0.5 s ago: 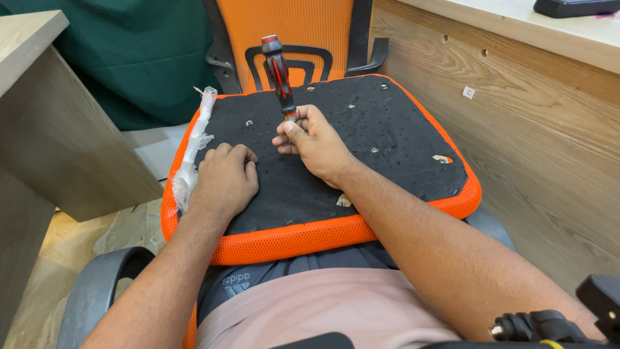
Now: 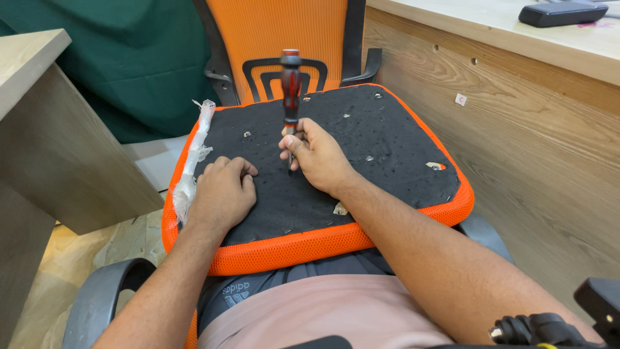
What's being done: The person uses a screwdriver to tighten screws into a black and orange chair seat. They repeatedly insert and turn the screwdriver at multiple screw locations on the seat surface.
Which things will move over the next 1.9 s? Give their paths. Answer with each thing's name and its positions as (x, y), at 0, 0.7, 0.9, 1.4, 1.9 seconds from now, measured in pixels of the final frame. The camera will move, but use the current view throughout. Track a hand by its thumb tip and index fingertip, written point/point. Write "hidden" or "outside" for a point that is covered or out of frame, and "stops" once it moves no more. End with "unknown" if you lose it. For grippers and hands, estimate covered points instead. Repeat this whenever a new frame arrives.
black and red screwdriver: (291, 109) (306, 110) stops
left hand: (247, 179)/(252, 175) (244, 184)/(243, 179) (245, 182)/(243, 180) (250, 176)/(244, 174) (249, 177)/(238, 180)

